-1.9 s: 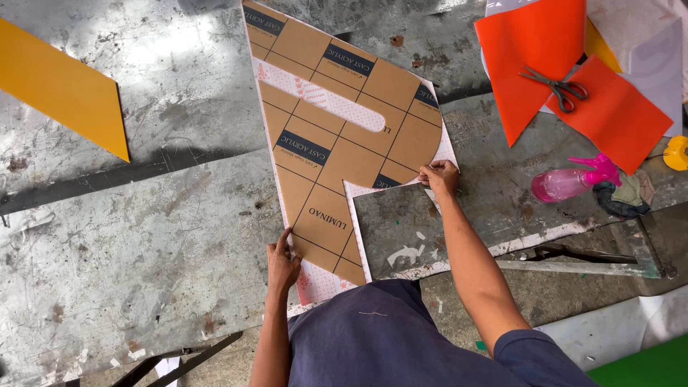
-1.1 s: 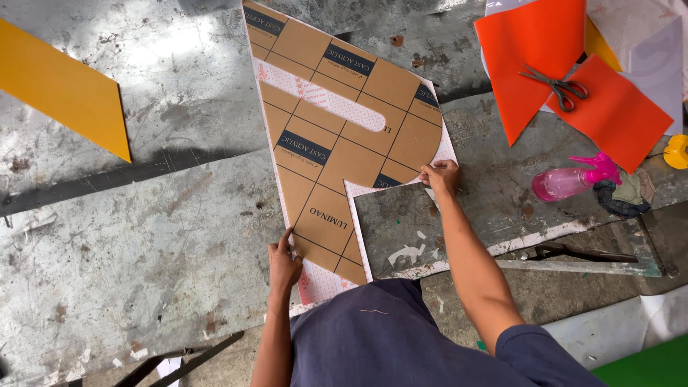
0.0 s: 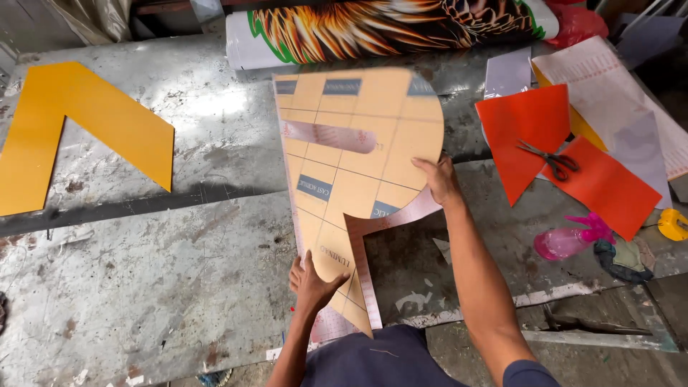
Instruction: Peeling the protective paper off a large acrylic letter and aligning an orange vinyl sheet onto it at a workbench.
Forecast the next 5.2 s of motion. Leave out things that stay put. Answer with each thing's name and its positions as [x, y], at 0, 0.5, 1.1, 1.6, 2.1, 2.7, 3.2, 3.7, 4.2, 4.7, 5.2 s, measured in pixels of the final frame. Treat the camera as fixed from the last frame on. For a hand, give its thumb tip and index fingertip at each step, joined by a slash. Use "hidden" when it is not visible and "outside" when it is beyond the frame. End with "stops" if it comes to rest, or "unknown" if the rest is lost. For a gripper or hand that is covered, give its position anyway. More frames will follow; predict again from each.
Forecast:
brown paper-covered acrylic letter R: [349, 177] [327, 163] [346, 191] [332, 191] outside [568, 272] [591, 313] [437, 230] [392, 231] [435, 259] [435, 259]
large orange vinyl sheet with patterned white backing: [339, 138] [339, 138] [339, 138] [339, 138] [339, 138] [339, 138] [327, 188] [209, 135] [331, 118] [379, 208] [370, 213]
left hand: [353, 277]/[309, 252] [338, 200]/[310, 184] [292, 211]/[292, 210] [279, 222]/[275, 208] [603, 261]/[597, 253] [409, 251]/[400, 239] [281, 190]/[282, 196] [171, 38]/[160, 70] [232, 113]/[231, 127] [325, 248]/[322, 260] [326, 272]/[316, 261]
right hand: [404, 156]/[409, 154] [293, 256]/[299, 206] [394, 241]/[401, 246] [383, 267]/[409, 249] [618, 216]/[628, 194] [654, 329]/[647, 330] outside [524, 233]/[521, 222] [438, 242]/[441, 247] [395, 297]/[411, 285] [396, 306]/[399, 303]

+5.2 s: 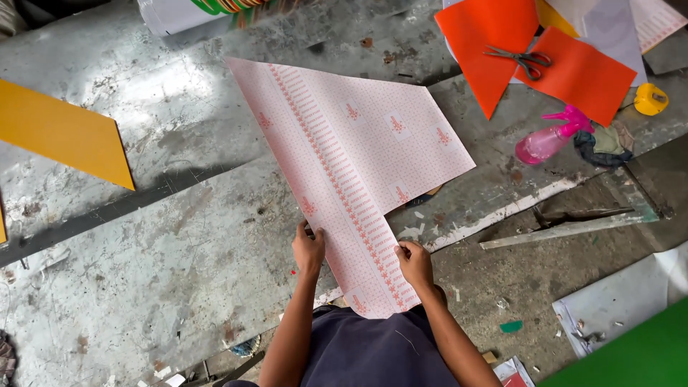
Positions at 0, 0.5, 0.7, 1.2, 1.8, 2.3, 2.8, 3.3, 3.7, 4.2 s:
large orange vinyl sheet with patterned white backing: [349, 161] [371, 163] [369, 168] [348, 159] [339, 151] [347, 150] [363, 157] [383, 158] [384, 157] [374, 163]
left hand: [320, 230]/[309, 222] [324, 240]/[312, 231] [324, 241]/[312, 233] [326, 236]/[319, 229] [326, 235]/[322, 229] [325, 236]/[321, 230] [327, 232]/[324, 235] stops
right hand: [395, 247]/[398, 244] [402, 256]/[402, 247] [403, 259]/[401, 249] [409, 252]/[407, 243] [408, 235]/[408, 227] [404, 241]/[404, 236] stops

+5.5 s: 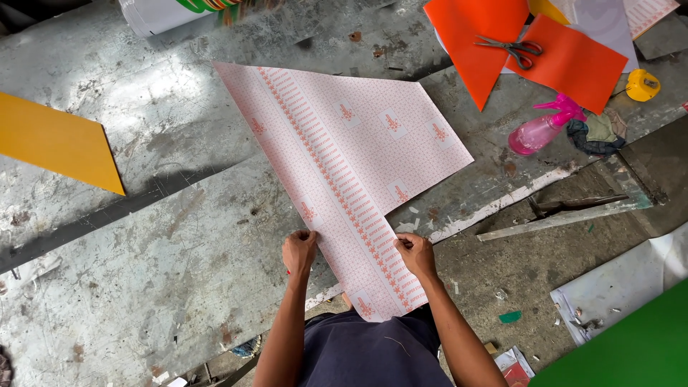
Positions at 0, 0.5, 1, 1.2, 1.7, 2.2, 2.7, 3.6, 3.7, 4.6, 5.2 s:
large orange vinyl sheet with patterned white backing: [346, 163] [347, 162] [346, 162] [347, 162] [348, 163] [346, 164] [339, 162] [341, 154] [341, 153] [349, 158] [362, 164]
left hand: [316, 235]/[316, 238] [316, 235]/[315, 238] [316, 236]/[315, 238] [316, 235]/[315, 239] [317, 235]/[315, 239] [315, 236]/[300, 231] [331, 155]/[314, 139] [275, 80]/[224, 60] [275, 84]/[223, 61] [325, 149]/[314, 129] [367, 192]/[351, 165]
right hand: [394, 241]/[395, 237] [394, 241]/[394, 237] [394, 241]/[394, 237] [394, 241]/[395, 237] [395, 242]/[395, 238] [360, 189]/[371, 166] [359, 192]/[371, 167] [365, 189]/[376, 158] [365, 189]/[376, 158] [394, 204]/[383, 171] [422, 166]/[426, 180]

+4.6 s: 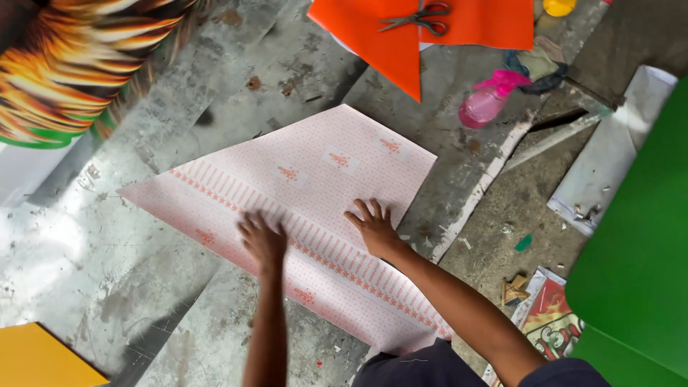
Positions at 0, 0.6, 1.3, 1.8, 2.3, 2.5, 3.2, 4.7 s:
large orange vinyl sheet with patterned white backing: [306, 220] [322, 223] [317, 242] [299, 278] [338, 211] [344, 223] [312, 244] [284, 268]
left hand: [277, 224]/[255, 210] [342, 248]/[312, 228] [300, 293]/[271, 302] [264, 316]/[245, 275] [265, 287]/[294, 263] [282, 301]/[323, 280] [268, 341]/[256, 331] [323, 306]/[299, 286]
right hand: [373, 241]/[347, 213] [383, 196]/[392, 201] [396, 281]/[416, 255] [378, 342]/[366, 329] [447, 226]/[443, 214] [434, 211]/[432, 208] [417, 213]/[421, 202] [339, 297]/[338, 256]

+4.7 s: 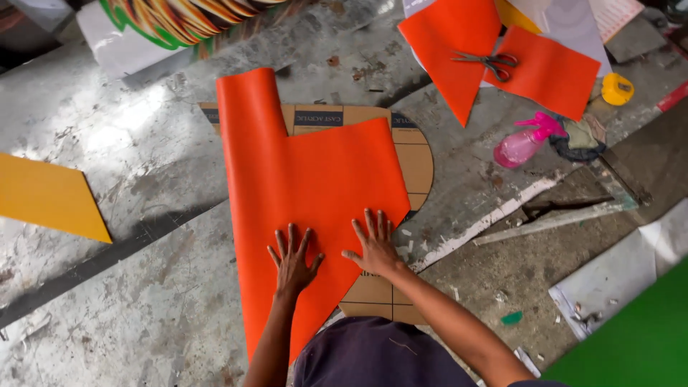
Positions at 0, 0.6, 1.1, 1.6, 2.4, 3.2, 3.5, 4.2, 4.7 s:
brown paper-covered acrylic letter R: [412, 172] [412, 172] [412, 172] [421, 194] [382, 327] [382, 327] [382, 327] [351, 211] [337, 204]
large orange vinyl sheet with patterned white backing: [306, 204] [309, 177] [317, 185] [322, 177] [367, 212] [502, 184] [347, 165] [182, 237] [183, 253]
left hand: [323, 251]/[311, 226] [355, 242]/[340, 219] [340, 252]/[312, 222] [348, 250]/[320, 219] [362, 271]/[347, 248] [413, 281]/[410, 283] [310, 244]/[317, 246] [221, 326]/[229, 328] [225, 316]/[228, 321]
right hand: [342, 246]/[354, 216] [345, 229]/[356, 195] [352, 248]/[367, 217] [401, 300]/[413, 287] [503, 267]/[501, 256] outside [602, 214]/[666, 175] [386, 295]/[405, 278] [366, 243]/[387, 256]

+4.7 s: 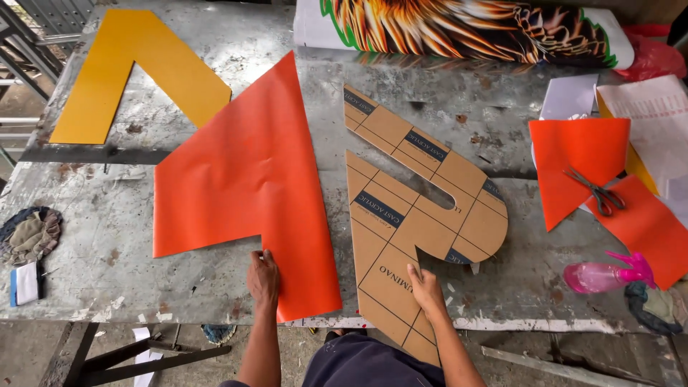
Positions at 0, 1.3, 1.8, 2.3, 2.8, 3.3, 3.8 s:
brown paper-covered acrylic letter R: [414, 215] [301, 169] [243, 166] [239, 183] [247, 194] [246, 208] [247, 207]
large orange vinyl sheet with patterned white backing: [253, 188] [249, 160] stops
left hand: [266, 250]/[264, 256] [300, 193]/[316, 195] [297, 194]/[331, 180] [302, 225]/[316, 211] [328, 272]/[331, 258] [321, 314]/[311, 292] [270, 328]/[255, 321]
right hand: [411, 264]/[421, 285] [306, 260]/[303, 207] [268, 255]/[268, 216] [303, 231]/[317, 210] [312, 259]/[317, 257] [305, 278]/[318, 249] [308, 277]/[316, 248]

